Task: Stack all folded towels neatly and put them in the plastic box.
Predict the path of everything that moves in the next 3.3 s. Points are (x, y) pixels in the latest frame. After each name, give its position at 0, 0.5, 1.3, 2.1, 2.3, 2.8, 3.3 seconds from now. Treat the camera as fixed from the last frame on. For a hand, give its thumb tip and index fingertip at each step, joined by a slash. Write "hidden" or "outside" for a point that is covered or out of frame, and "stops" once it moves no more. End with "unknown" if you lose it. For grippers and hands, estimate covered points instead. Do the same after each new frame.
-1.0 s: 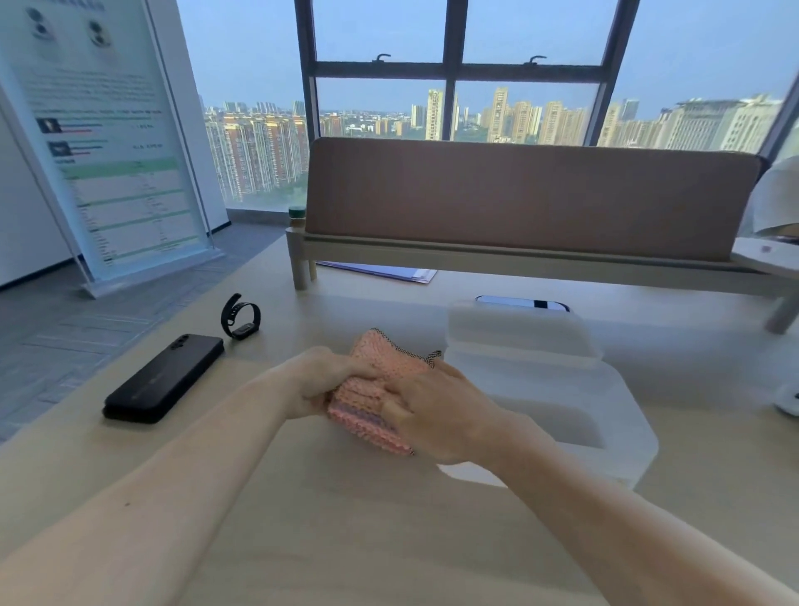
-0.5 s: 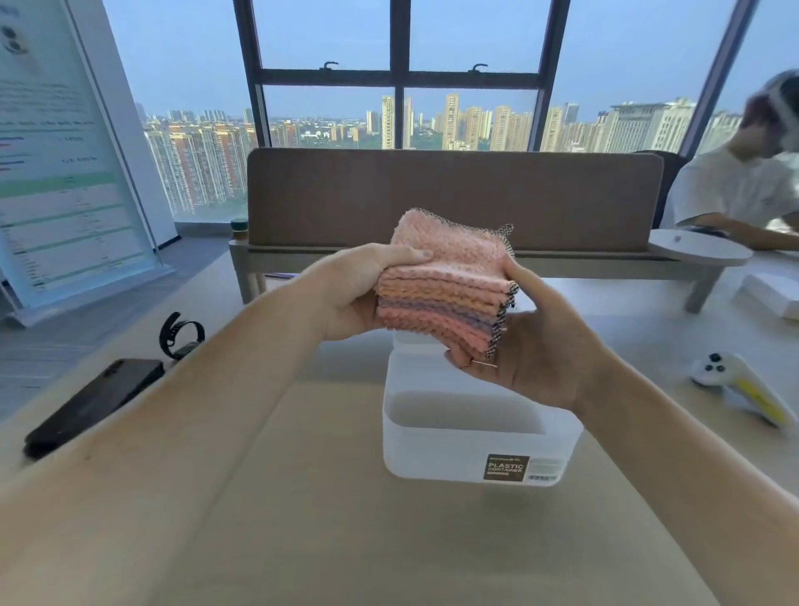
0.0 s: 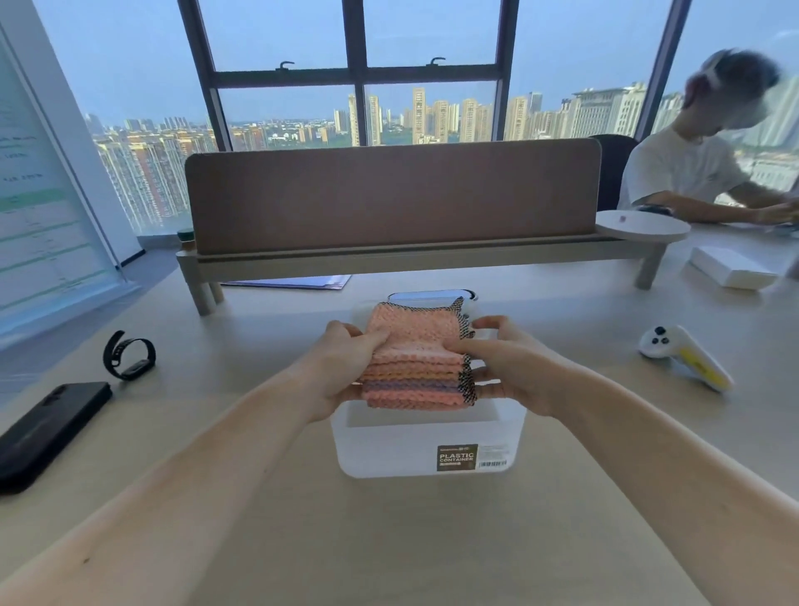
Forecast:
stack of folded pink towels: (419, 355) (414, 383) (427, 399) (408, 396) stops
translucent plastic box lid: (418, 323) (418, 323) (418, 323) (418, 323) (418, 323) (419, 291) (421, 375)
left hand: (390, 329)/(374, 340) (384, 384)/(370, 369) (440, 426)/(432, 382) (406, 370)/(406, 337) (330, 296)/(317, 313) (283, 258)/(346, 289) (362, 381)/(376, 377)
right hand: (444, 347)/(464, 328) (444, 387)/(457, 361) (439, 397)/(435, 383) (433, 361)/(449, 350) (475, 285)/(487, 313) (536, 245)/(500, 289) (478, 368)/(481, 366)

